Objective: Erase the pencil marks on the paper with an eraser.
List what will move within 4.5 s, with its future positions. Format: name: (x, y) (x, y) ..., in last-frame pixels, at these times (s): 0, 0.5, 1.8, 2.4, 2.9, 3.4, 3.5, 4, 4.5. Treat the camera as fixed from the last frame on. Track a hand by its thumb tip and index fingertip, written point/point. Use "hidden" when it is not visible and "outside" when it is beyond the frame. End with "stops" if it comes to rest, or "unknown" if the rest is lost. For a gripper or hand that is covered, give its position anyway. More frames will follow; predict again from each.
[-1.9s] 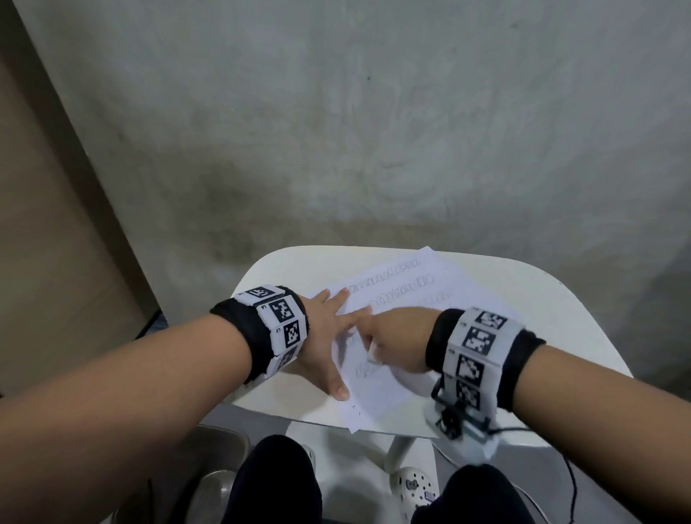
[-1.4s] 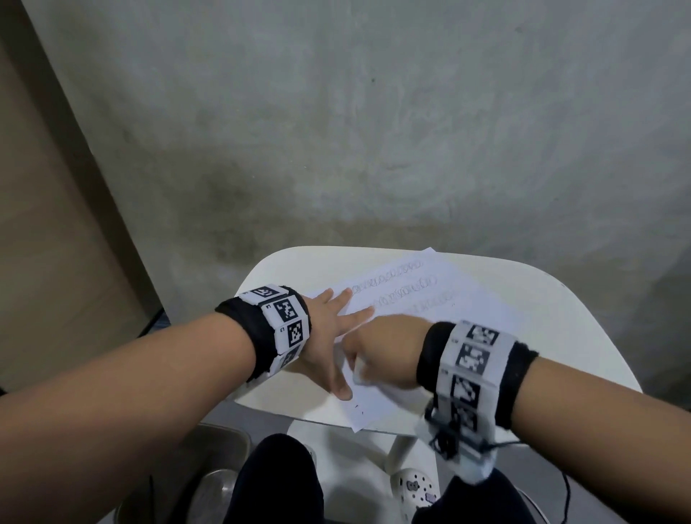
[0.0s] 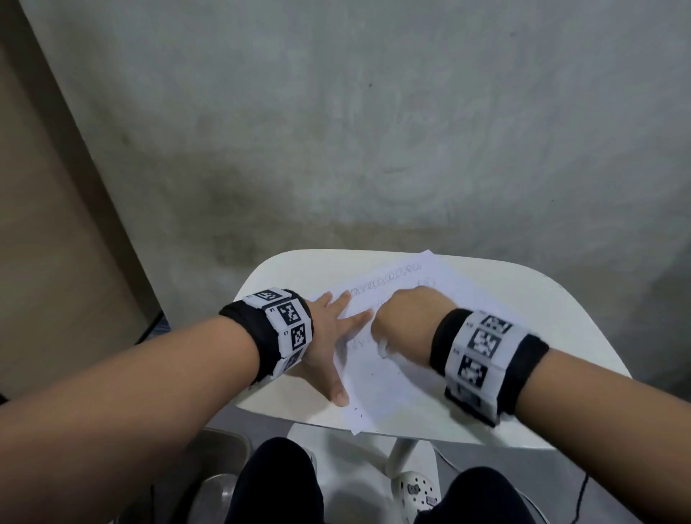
small white eraser: (383, 347) (392, 346) (389, 355) (390, 367) (418, 312) (439, 306) (400, 320) (364, 355) (412, 316)
left hand: (339, 403)/(371, 307) (340, 403)/(372, 306) (340, 403)/(373, 306) (339, 402)/(372, 305) (342, 397)/(371, 306) (320, 332)/(351, 300) stops
right hand: (385, 343)/(388, 352) (397, 340)/(400, 347) (395, 348)/(403, 347) (399, 360)/(402, 359) (412, 316)/(422, 321) (434, 305)/(421, 307) (396, 323)/(388, 330) (369, 351)/(364, 358) (418, 315)/(409, 317)

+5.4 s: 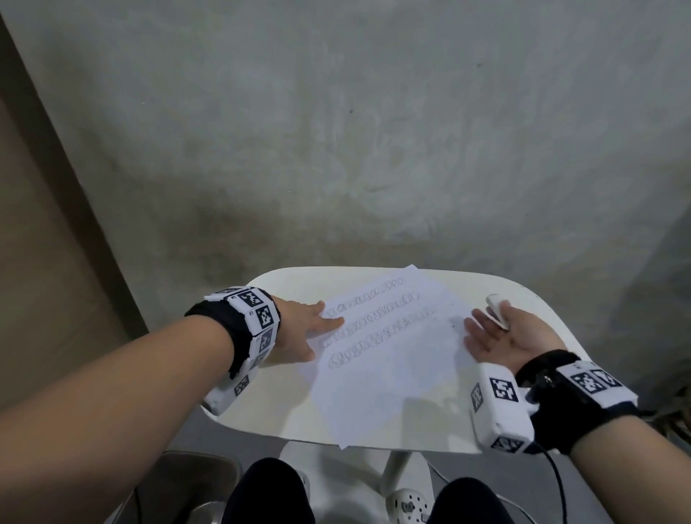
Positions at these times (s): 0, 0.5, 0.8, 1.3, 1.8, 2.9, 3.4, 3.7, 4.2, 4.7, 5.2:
small white eraser: (496, 309) (449, 271) (434, 297) (435, 299) (444, 301) (407, 320) (409, 320) (425, 306) (411, 313) (401, 316) (401, 325)
left hand: (306, 350)/(340, 314) (402, 346)/(396, 281) (417, 351)/(416, 287) (415, 353)/(416, 286) (414, 353)/(416, 284) (413, 353)/(411, 289) (413, 352)/(409, 281) (380, 362)/(394, 292) (379, 367)/(394, 294) stops
right hand: (495, 302)/(481, 304) (443, 273)/(447, 274) (431, 300)/(434, 295) (434, 304)/(437, 302) (441, 303)/(440, 296) (416, 309)/(412, 304) (415, 314)/(409, 308) (430, 304)/(435, 307) (410, 309)/(403, 307) (399, 314)/(395, 310) (402, 319)/(396, 314)

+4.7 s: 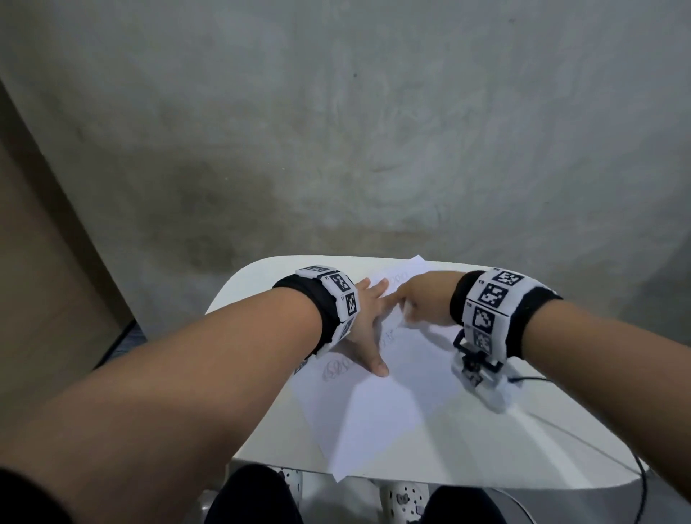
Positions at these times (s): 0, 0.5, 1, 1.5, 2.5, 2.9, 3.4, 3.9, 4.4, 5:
small white eraser: (407, 317) (406, 327) (403, 336) (391, 336) (380, 347) (402, 321) (391, 325) (382, 327) (371, 341) (388, 330)
left hand: (380, 374)/(399, 290) (380, 375)/(400, 290) (380, 374)/(397, 290) (380, 374)/(399, 290) (356, 389)/(372, 299) stops
right hand: (405, 314)/(400, 308) (409, 321)/(401, 314) (407, 329)/(402, 329) (398, 331)/(386, 322) (388, 340)/(387, 336) (402, 323)/(405, 318) (394, 327)/(392, 317) (389, 328)/(393, 315) (375, 339)/(369, 322) (384, 332)/(382, 315)

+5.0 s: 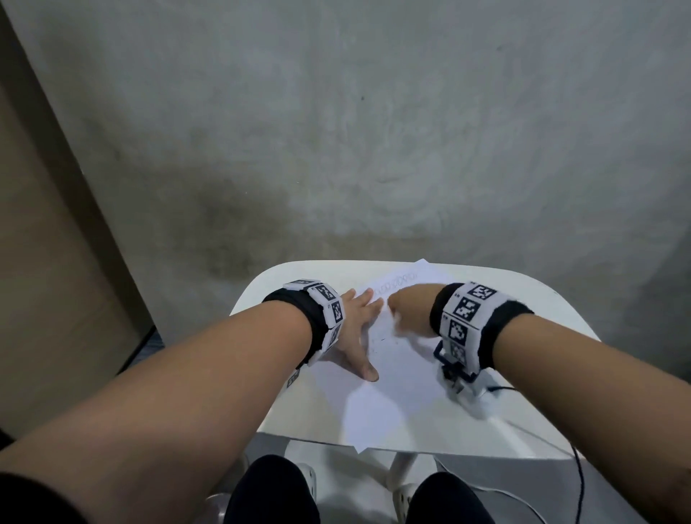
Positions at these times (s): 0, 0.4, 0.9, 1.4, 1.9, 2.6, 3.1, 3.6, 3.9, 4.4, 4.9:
small white eraser: (397, 324) (429, 296) (393, 349) (432, 311) (417, 318) (391, 320) (368, 337) (363, 346) (369, 337) (367, 351) (357, 357)
left hand: (370, 378)/(380, 297) (369, 379)/(379, 297) (370, 377)/(379, 297) (371, 382)/(379, 299) (374, 383)/(381, 299) (359, 382)/(365, 300) stops
right hand: (394, 325)/(392, 311) (433, 297)/(436, 296) (401, 340)/(401, 333) (431, 312)/(438, 308) (426, 315)/(428, 309) (392, 313)/(391, 310) (372, 328)/(362, 322) (369, 335)/(359, 329) (371, 329)/(362, 324) (371, 339)/(366, 332) (362, 341)/(358, 331)

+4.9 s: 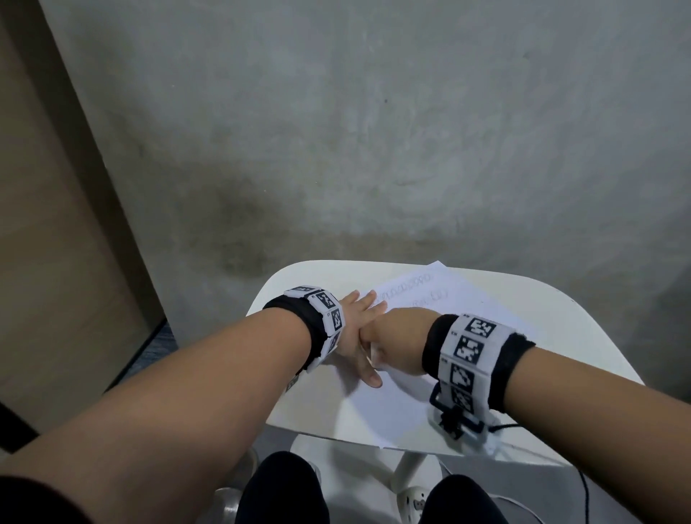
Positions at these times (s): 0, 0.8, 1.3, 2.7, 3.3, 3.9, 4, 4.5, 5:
small white eraser: (376, 358) (388, 338) (381, 340) (358, 355) (376, 353) (375, 372) (401, 340) (365, 352) (377, 355)
left hand: (372, 384)/(384, 301) (370, 392)/(354, 304) (364, 398)/(355, 303) stops
right hand: (382, 342)/(376, 331) (389, 332)/(390, 330) (378, 340)/(382, 335) (358, 348)/(358, 337) (385, 347)/(390, 357) (384, 362)/(394, 366) (404, 332)/(415, 341) (366, 347)/(371, 343) (386, 353)/(397, 350)

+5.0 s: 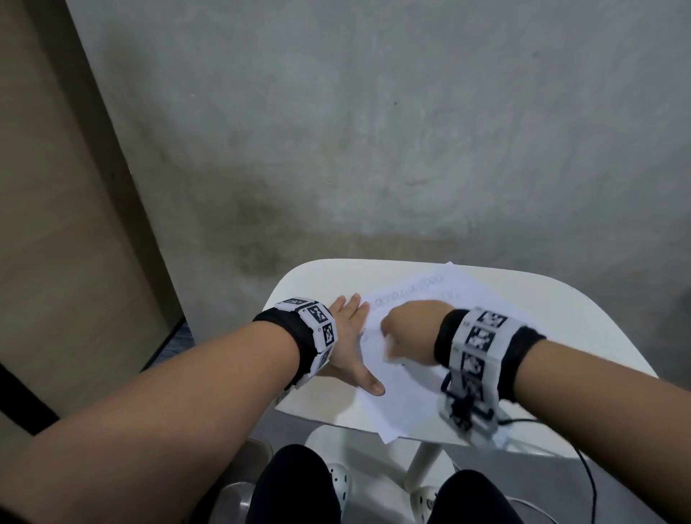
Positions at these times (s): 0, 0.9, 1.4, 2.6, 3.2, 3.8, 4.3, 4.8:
small white eraser: (389, 349) (496, 313) (494, 314) (460, 298) (449, 306) (445, 306) (430, 315) (431, 312)
white paper with pencil scribbles: (430, 342) (426, 351) (424, 351) (417, 358) stops
left hand: (375, 391)/(366, 301) (371, 387)/(363, 304) (457, 365)/(440, 301) (449, 354)/(439, 283) (449, 353)/(442, 286) (450, 354)/(442, 285) (427, 356)/(432, 283) (426, 358)/(431, 283)
right hand: (397, 347)/(408, 345) (504, 311)/(510, 307) (503, 312)/(510, 315) (463, 298)/(463, 295) (456, 303)/(450, 299) (454, 303)/(444, 300) (437, 310)/(431, 305) (439, 307)/(432, 301)

